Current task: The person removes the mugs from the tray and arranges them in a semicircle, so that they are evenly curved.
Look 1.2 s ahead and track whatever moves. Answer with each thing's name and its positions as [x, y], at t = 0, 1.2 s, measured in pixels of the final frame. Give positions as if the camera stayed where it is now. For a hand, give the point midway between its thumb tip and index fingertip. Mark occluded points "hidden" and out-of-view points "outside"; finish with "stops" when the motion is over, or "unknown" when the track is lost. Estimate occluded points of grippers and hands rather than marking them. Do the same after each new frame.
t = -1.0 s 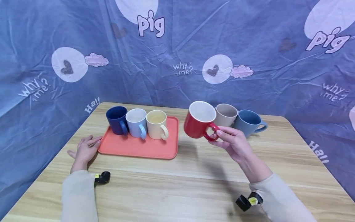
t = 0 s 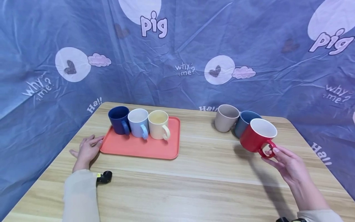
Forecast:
red mug with white interior: [258, 136] [269, 141]
right hand: [280, 149] [287, 151]

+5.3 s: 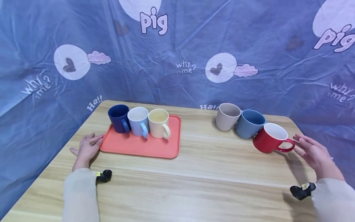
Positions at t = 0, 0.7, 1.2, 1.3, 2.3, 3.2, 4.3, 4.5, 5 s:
pale yellow mug: [159, 123] [159, 123] [159, 123] [159, 123] [159, 123] [158, 123] [163, 119] [167, 119] [184, 118]
right hand: [305, 138] [291, 109] [233, 100] [223, 103] [171, 125] [165, 127] [172, 124] [177, 123] [195, 124]

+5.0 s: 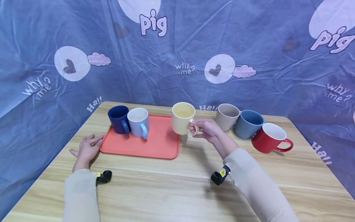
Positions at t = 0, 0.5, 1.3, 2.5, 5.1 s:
pale yellow mug: [183, 118] [201, 125] [232, 141] [268, 157] hidden
right hand: [195, 124] [214, 132] [252, 151] [294, 170] unknown

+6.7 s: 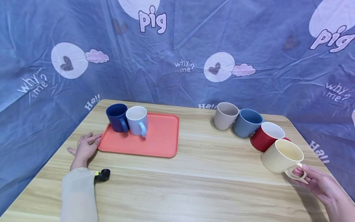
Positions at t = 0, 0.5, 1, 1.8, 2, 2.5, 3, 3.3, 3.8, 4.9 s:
light blue mug with white interior: [137, 120] [137, 120] [137, 120] [137, 120] [137, 120] [137, 120] [137, 120] [137, 120] [137, 120] [143, 128]
right hand: [308, 170] [315, 167] [325, 140] [230, 110] [213, 111] [182, 115] [161, 120] [152, 122] [145, 126] [152, 133]

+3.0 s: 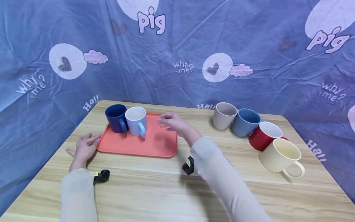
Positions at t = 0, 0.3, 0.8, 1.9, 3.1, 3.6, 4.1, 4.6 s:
light blue mug with white interior: [136, 121] [136, 121] [136, 121] [142, 129] [170, 128] [195, 134] [220, 142] [245, 154]
right hand: [160, 120] [151, 123] [144, 126] [151, 133] [185, 133] [212, 140] [240, 152] [270, 168]

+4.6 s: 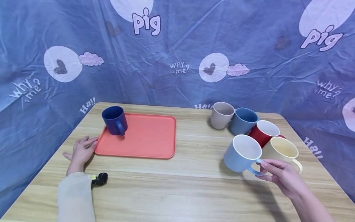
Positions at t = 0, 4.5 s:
light blue mug with white interior: [242, 154] [273, 176]

